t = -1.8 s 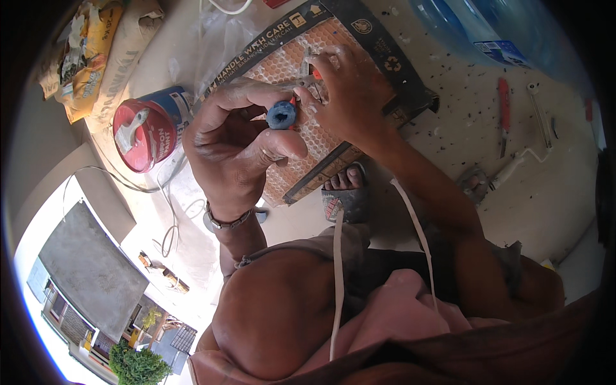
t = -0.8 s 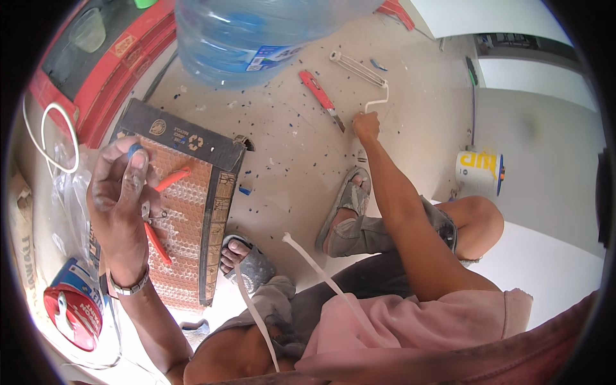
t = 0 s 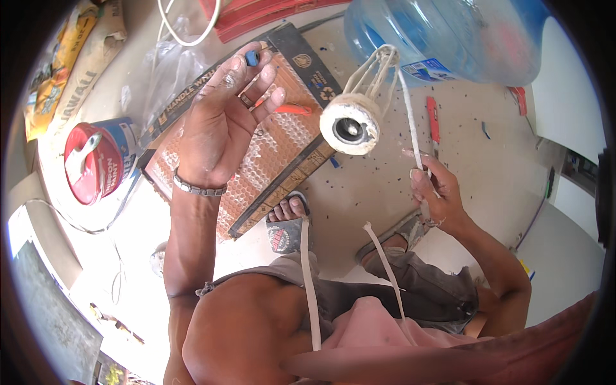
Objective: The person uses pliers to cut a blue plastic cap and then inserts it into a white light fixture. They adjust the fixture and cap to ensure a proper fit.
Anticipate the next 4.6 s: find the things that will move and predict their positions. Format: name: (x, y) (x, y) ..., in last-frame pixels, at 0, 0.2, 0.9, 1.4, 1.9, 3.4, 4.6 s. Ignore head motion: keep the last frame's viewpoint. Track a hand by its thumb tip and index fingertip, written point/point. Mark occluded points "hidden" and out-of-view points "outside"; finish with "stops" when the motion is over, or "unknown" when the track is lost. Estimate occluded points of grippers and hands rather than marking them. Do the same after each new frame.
blue plastic cap: (252, 59) (148, 74) (45, 93) (66, 90) hidden (130, 163) (287, 131)
white paint roller frame: (377, 82) (352, 20) (247, 21) outside hidden (187, 123) (263, 160)
left hand: (231, 65)/(257, 50) (127, 95)/(155, 57) unknown
right hand: (417, 176)/(407, 159) (385, 148)/(379, 117) (336, 145)/(297, 129) (383, 115)/(339, 87) (405, 127)/(435, 97) (331, 163)/(311, 156) (328, 134)/(302, 117)

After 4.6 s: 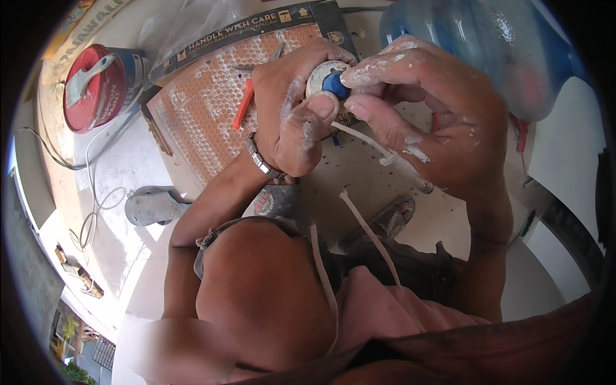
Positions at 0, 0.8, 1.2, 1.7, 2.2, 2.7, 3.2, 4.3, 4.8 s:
blue plastic cap: (336, 85) (416, 66) (419, 64) (411, 81) (409, 73) (412, 73) (418, 70) (355, 78) (348, 69)
white paint roller frame: (325, 96) (366, 82) (371, 80) (365, 90) (368, 86) (368, 87) (375, 84) (325, 78) (372, 45)
left hand: (334, 100)/(347, 68) (349, 86)/(357, 69) (349, 81)/(358, 64) (340, 93)/(351, 70) (339, 93)/(352, 65) (336, 90)/(349, 69) (341, 85)/(356, 65) (313, 101)/(315, 67) (355, 59)/(353, 41)
right hand: (369, 100)/(358, 76) (432, 85)/(419, 61) (437, 73)/(425, 52) (429, 86)/(421, 65) (431, 86)/(419, 63) (419, 88)/(433, 64) (423, 77)/(436, 54) (346, 92)/(375, 42) (384, 30)/(410, 21)

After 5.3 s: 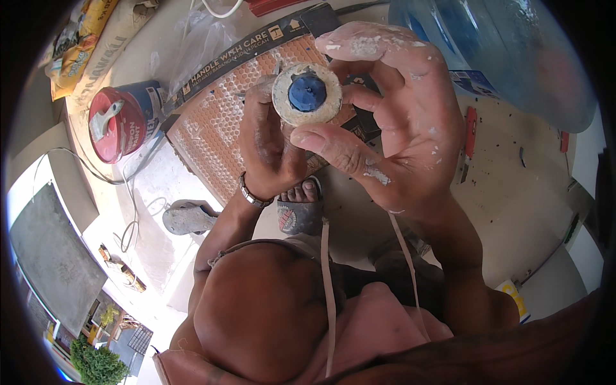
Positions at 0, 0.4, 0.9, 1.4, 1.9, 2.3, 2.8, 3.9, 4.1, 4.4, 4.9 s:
blue plastic cap: (307, 92) (279, 128) (246, 159) (302, 148) (242, 129) (149, 110) hidden hidden hidden hidden (182, 83)
white paint roller frame: (306, 114) (293, 150) (266, 154) (298, 138) (265, 134) (252, 109) (340, 107) (347, 239) (352, 229) (390, 127) (315, 21)
left hand: (304, 124)/(298, 86) (261, 164)/(269, 78) (251, 180)/(257, 116) (316, 172)/(302, 122) (214, 145)/(210, 104) (148, 120)/(154, 98) (158, 128)/(165, 101) (176, 164)/(171, 122) (194, 139)/(194, 111) (213, 95)/(228, 85) (208, 76)/(182, 40)
right hand: (315, 137)/(337, 57) (295, 176)/(305, 128) (300, 197)/(293, 130) (320, 161)/(323, 106) (318, 112)/(332, 71) (304, 211)/(291, 223) (348, 198)/(344, 156) (369, 163)/(402, 167) (379, 152)/(416, 160) (367, 144)/(391, 155) (335, 165)/(354, 177)

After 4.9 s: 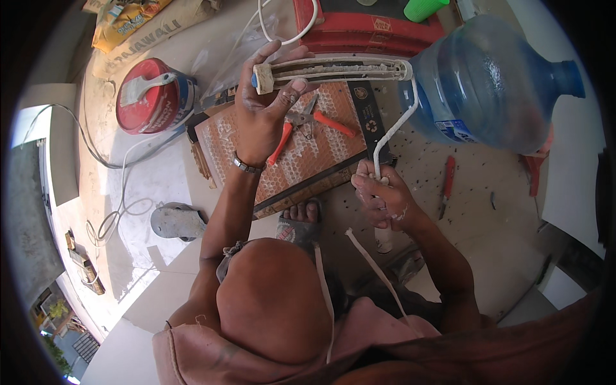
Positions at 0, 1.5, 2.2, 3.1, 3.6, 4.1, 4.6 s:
blue plastic cap: (254, 79) (242, 73) (309, 46) (407, 213) (463, 219) (462, 207) (452, 209)
white paint roller frame: (366, 70) (325, 67) (314, 88) (425, 212) (451, 223) (457, 217) (443, 217)
left hand: (298, 78)/(277, 46) (228, 55)/(312, 11) (271, 64)/(325, 45) (415, 222)/(439, 214) (461, 215)/(478, 210) (446, 204)/(468, 201) (437, 207)/(459, 197)
right hand: (358, 174)/(370, 185) (355, 158)/(340, 201) (363, 155)/(354, 201) (436, 255)/(435, 262) (433, 237)/(435, 239) (455, 169)/(451, 158) (319, 122)/(298, 101)

